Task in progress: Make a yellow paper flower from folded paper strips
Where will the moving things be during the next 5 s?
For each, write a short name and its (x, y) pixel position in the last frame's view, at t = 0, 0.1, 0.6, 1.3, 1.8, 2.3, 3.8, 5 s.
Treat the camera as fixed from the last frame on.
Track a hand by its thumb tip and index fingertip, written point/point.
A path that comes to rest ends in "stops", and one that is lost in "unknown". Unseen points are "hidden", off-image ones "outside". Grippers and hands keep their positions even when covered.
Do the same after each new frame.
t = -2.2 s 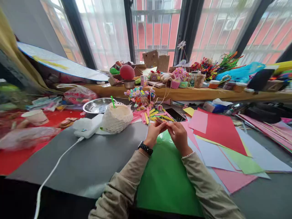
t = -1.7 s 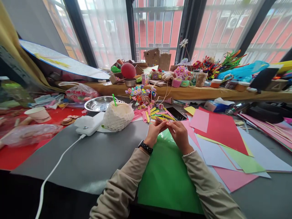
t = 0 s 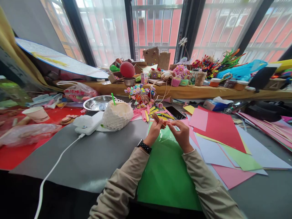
folded pink and yellow paper strip bundle: (159, 120) (164, 121) (169, 126) (170, 126) (169, 124) (167, 125) (166, 124) (166, 126)
left hand: (165, 118)/(169, 122) (171, 123)/(172, 126) (175, 130)/(175, 130) (176, 131)/(176, 133) (174, 129)/(171, 134) (173, 128)/(172, 133) (174, 128)/(173, 128) (173, 127)/(169, 132)
right hand: (168, 124)/(168, 125) (173, 122)/(172, 120) (171, 123)/(168, 121) (174, 121)/(170, 122) (174, 121)/(169, 121) (170, 123)/(168, 123) (174, 120)/(174, 122) (174, 121)/(175, 117)

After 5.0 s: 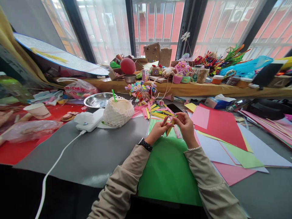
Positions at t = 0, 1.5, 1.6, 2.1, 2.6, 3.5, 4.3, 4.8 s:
folded pink and yellow paper strip bundle: (167, 123) (162, 119) (162, 119) (164, 121) stops
left hand: (174, 124)/(170, 130) (172, 121)/(170, 124) (173, 121)/(171, 124) (172, 124)/(170, 123) (172, 124)/(171, 123) (172, 123)/(169, 122) (172, 123)/(171, 122) (172, 123)/(171, 124)
right hand: (175, 119)/(176, 114) (173, 119)/(172, 118) (173, 119)/(172, 120) stops

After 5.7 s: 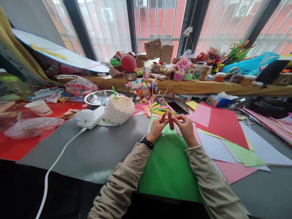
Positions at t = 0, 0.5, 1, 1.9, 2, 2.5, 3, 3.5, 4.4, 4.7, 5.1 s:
folded pink and yellow paper strip bundle: (167, 119) (168, 121) (167, 120) (167, 125) (167, 125) (167, 127) (170, 121) (170, 119) (170, 120) stops
left hand: (170, 120)/(171, 119) (173, 123)/(170, 127) (166, 114)/(169, 123) (169, 116)/(173, 121) (169, 116)/(174, 119) (169, 116)/(175, 121) (170, 118)/(172, 125) (173, 122)/(176, 125) (176, 124)/(172, 129) stops
right hand: (172, 117)/(173, 119) (171, 121)/(169, 121) (177, 115)/(175, 117) (172, 119)/(169, 120) (170, 119)/(169, 120) (169, 119)/(170, 120) (171, 119)/(169, 118) (171, 119)/(168, 117) (170, 119)/(167, 118) (174, 117)/(168, 116) (173, 118)/(167, 119)

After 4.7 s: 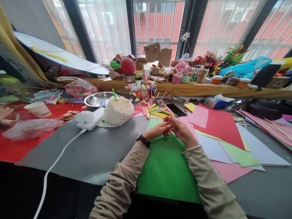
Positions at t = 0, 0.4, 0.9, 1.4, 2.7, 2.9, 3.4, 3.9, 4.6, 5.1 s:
folded pink and yellow paper strip bundle: (170, 123) (170, 123) (171, 121) (170, 123) (164, 116) stops
left hand: (174, 125)/(171, 130) (174, 126)/(171, 133) (171, 124)/(172, 128) (175, 129)/(174, 128) (166, 120)/(165, 114) (165, 118)/(165, 116) (165, 117)/(165, 116) (167, 119)/(167, 118) (165, 118)/(163, 118) (167, 120)/(169, 117)
right hand: (172, 119)/(166, 118) (171, 120)/(166, 121) (174, 119)/(167, 117) (176, 117)/(174, 118) (172, 120)/(171, 118) (170, 121)/(170, 119) (168, 123)/(167, 122) (166, 123)/(165, 123) (166, 124)/(164, 122) (166, 126)/(166, 127)

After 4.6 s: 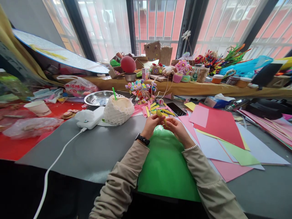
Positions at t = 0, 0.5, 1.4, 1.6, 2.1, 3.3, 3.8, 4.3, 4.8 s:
folded pink and yellow paper strip bundle: (161, 117) (163, 117) (161, 120) (161, 120) (142, 106) hidden hidden hidden (156, 113)
folded yellow paper strip: hidden hidden hidden hidden hidden (152, 111) (176, 117) (173, 119) (173, 119)
folded pink paper strip: hidden hidden hidden hidden hidden hidden (142, 109) (143, 108) (166, 111)
left hand: (165, 117)/(164, 117) (167, 119)/(169, 116) (163, 111)/(165, 122) (163, 110)/(164, 121) (146, 105)/(147, 111) (149, 115)/(147, 115) (173, 126)/(169, 124) (146, 110)/(140, 112) (162, 113)/(160, 115)
right hand: (166, 123)/(165, 121) (166, 125)/(166, 126) (163, 128)/(162, 127) (163, 127)/(162, 127) (164, 124)/(161, 122) (166, 121)/(164, 122) (174, 117)/(171, 117) stops

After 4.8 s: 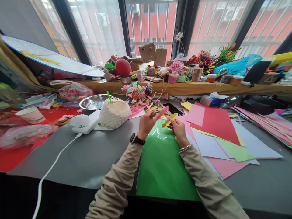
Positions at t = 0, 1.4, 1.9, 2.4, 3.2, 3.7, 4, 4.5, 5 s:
folded pink and yellow paper strip bundle: (152, 114) (155, 120) (160, 122) (161, 123) (162, 125) (163, 126) (162, 124) (157, 118) hidden
folded pink paper strip: (162, 113) (164, 121) stops
left hand: (158, 115)/(156, 117) (162, 120)/(162, 121) (163, 122)/(161, 124) (163, 122)/(162, 125) (164, 124)/(163, 122) (164, 125)/(163, 124) (162, 125)/(162, 125) (162, 119)/(160, 122) (155, 111)/(154, 112)

